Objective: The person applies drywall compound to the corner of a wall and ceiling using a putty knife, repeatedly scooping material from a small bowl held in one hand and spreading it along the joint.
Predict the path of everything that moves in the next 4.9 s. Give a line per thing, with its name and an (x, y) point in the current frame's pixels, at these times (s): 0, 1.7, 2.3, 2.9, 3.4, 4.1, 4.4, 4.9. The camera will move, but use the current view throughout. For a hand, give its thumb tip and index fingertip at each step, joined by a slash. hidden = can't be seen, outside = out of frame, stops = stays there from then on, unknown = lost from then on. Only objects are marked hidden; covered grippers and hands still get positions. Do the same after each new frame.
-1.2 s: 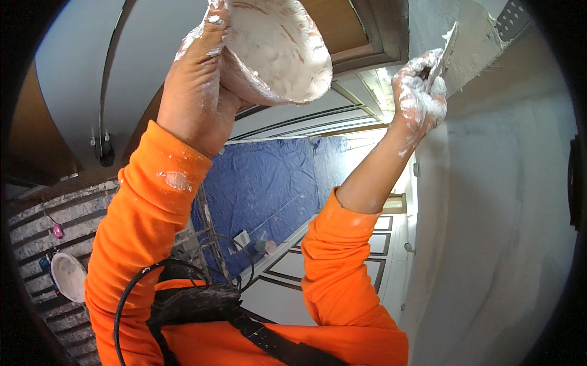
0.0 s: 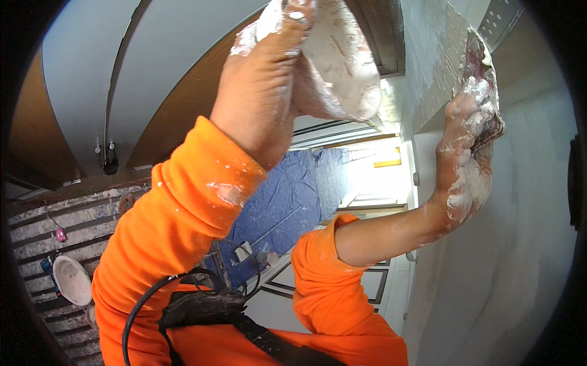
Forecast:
small plastic bowl of drywall compound: (330, 59) (289, 67) (286, 55) (278, 61) (289, 42) (278, 43) (283, 43) (282, 48)
wide putty knife: (482, 82) (494, 115) (424, 56) (492, 139) (482, 43) (431, 27) (456, 50) (508, 83)
left hand: outside/(315, 5) (228, 9)/(257, 15) (225, 10)/(255, 19) (220, 14)/(252, 22) (233, 1)/(264, 6) outside/(245, 9) outside/(250, 4) outside/(258, 6)
right hand: (490, 131)/(478, 86) (498, 159)/(486, 113) (427, 79)/(424, 57) (480, 163)/(484, 132) (494, 96)/(476, 41) (434, 51)/(427, 25) (461, 76)/(455, 42) (517, 149)/(495, 84)

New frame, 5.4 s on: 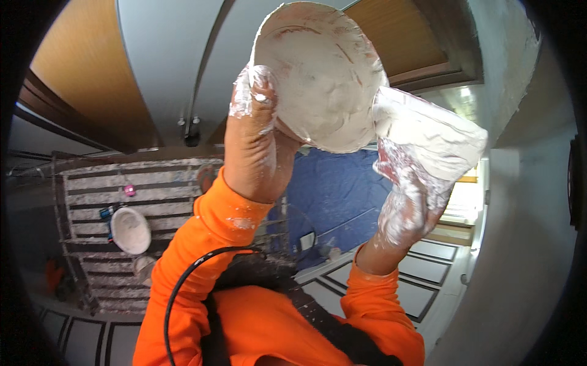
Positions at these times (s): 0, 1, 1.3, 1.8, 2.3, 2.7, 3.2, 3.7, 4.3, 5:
small plastic bowl of drywall compound: (318, 78) (306, 143) (279, 139) (235, 127) (213, 114) (191, 111) (143, 111) (134, 113) (127, 89) (124, 95)
wide putty knife: (427, 142) (358, 121) (305, 140) (270, 132) (255, 113) (267, 97) (256, 109) (337, 89) (325, 89) (306, 90)
left hand: (245, 70)/(279, 51) (261, 161)/(256, 100) (225, 148)/(240, 107) (199, 132)/(209, 105) (215, 145)/(182, 116) (134, 133)/(162, 100) (68, 167)/(107, 102) (42, 177)/(72, 112) (35, 151)/(80, 81) (36, 136)/(82, 77)
right hand: (410, 177)/(437, 146) (386, 156)/(386, 129) (341, 160)/(330, 132) (302, 148)/(289, 125) (286, 111)/(273, 104) (288, 145)/(284, 107) (285, 161)/(264, 136) (357, 120)/(351, 98) (361, 122)/(351, 92) (326, 143)/(321, 115)

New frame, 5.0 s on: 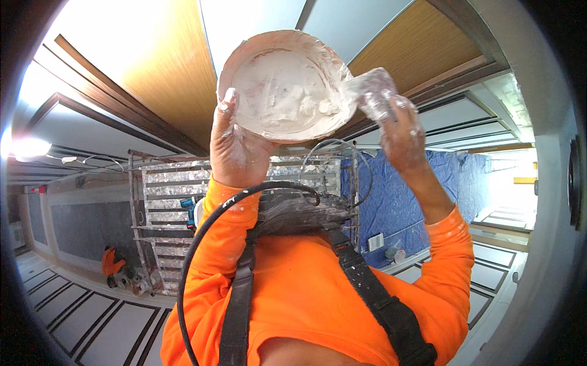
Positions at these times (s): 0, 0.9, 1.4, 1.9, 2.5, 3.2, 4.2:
small plastic bowl of drywall compound: (286, 87) (304, 98) (296, 83) (307, 44) (326, 43) (330, 50) hidden
wide putty knife: (370, 91) (373, 130) (367, 99) outside outside (481, 62) (497, 75)
left hand: (225, 95)/(246, 74) (279, 73)/(288, 68) (249, 77)/(265, 65) (268, 36)/(286, 31) (285, 34)/(303, 31) (286, 37)/(303, 34) unknown
right hand: (385, 124)/(380, 105) (375, 119)/(363, 113) (401, 98)/(369, 68) (469, 25)/outside (503, 40)/(482, 4) (502, 75)/(484, 47) (509, 97)/(496, 58)

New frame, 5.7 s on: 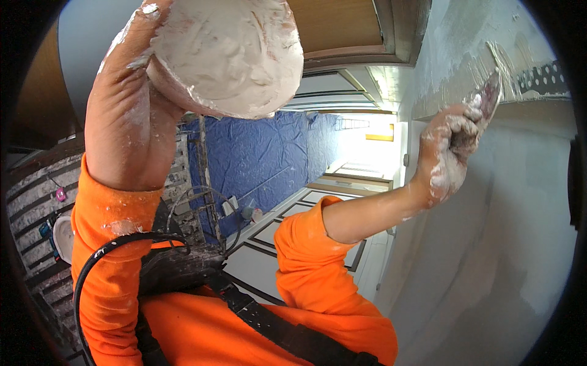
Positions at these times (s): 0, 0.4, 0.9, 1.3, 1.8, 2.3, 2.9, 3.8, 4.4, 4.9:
small plastic bowl of drywall compound: hidden (221, 53) (223, 47) (223, 48) (236, 57) (219, 54) (212, 48) (217, 52) stops
wide putty knife: (484, 105) (450, 96) (492, 143) (453, 82) (490, 116) (453, 77) (435, 93) (443, 100) (477, 98) (461, 85)
right hand: (477, 140)/(480, 111) (450, 132)/(453, 100) (482, 178)/(487, 140) (449, 106)/(452, 81) (482, 158)/(483, 120) (453, 113)/(452, 82) (438, 134)/(439, 106) (446, 132)/(445, 100) (478, 137)/(483, 129) (459, 113)/(460, 91)

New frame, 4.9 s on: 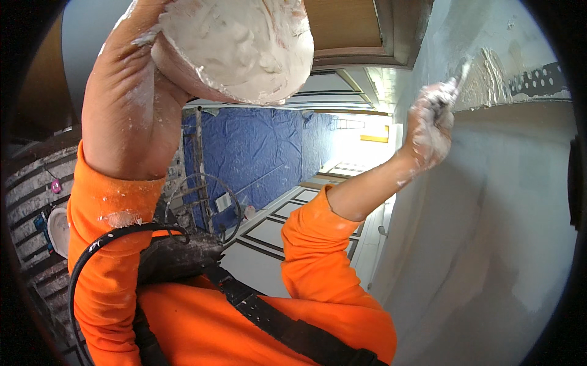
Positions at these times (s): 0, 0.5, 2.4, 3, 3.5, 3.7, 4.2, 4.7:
small plastic bowl of drywall compound: (234, 46) (229, 42) (212, 22) (147, 67) (136, 99) (99, 121) (96, 94) (84, 33)
wide putty knife: (456, 87) (434, 96) (484, 123) (256, 81) (174, 81) (149, 131) (312, 28) (421, 65)
left hand: outside (438, 111)/(443, 82) unknown
right hand: (453, 114)/(454, 92) (438, 123)/(439, 101) (467, 163)/(478, 123) (259, 126)/(260, 88) (210, 123)/(197, 96) (194, 115)/(176, 112) (355, 93)/(346, 40) (396, 104)/(411, 78)

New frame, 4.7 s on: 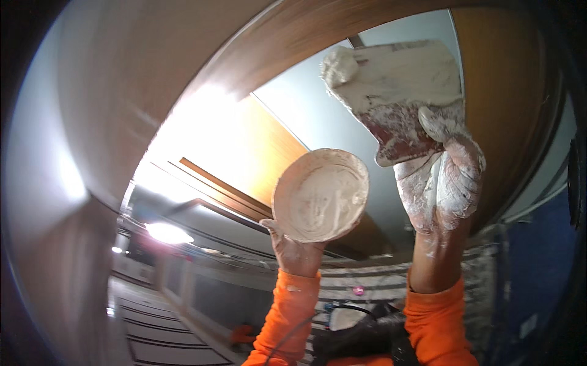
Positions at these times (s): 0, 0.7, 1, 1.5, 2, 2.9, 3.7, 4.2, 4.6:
small plastic bowl of drywall compound: (321, 195) (311, 181) (320, 177) (300, 189) (304, 191) (233, 274) (251, 250) (275, 261) (315, 256)
wide putty knife: (396, 96) (392, 48) (436, 68) (356, 36) (462, 66) (392, 45) hidden (483, 83) (478, 68)
left hand: (261, 221)/(287, 190) (304, 215)/(282, 179) (247, 206)/(288, 172) (228, 217)/(274, 184) (295, 233)/(263, 203) (182, 328)/(208, 282) (186, 325)/(216, 262) (212, 336)/(235, 267) (262, 318)/(277, 274)
right hand: (442, 128)/(427, 95) (406, 147)/(421, 117) (456, 193)/(464, 161) (397, 109)/(381, 84) (483, 121)/(466, 106) (422, 55)/(396, 60) unknown

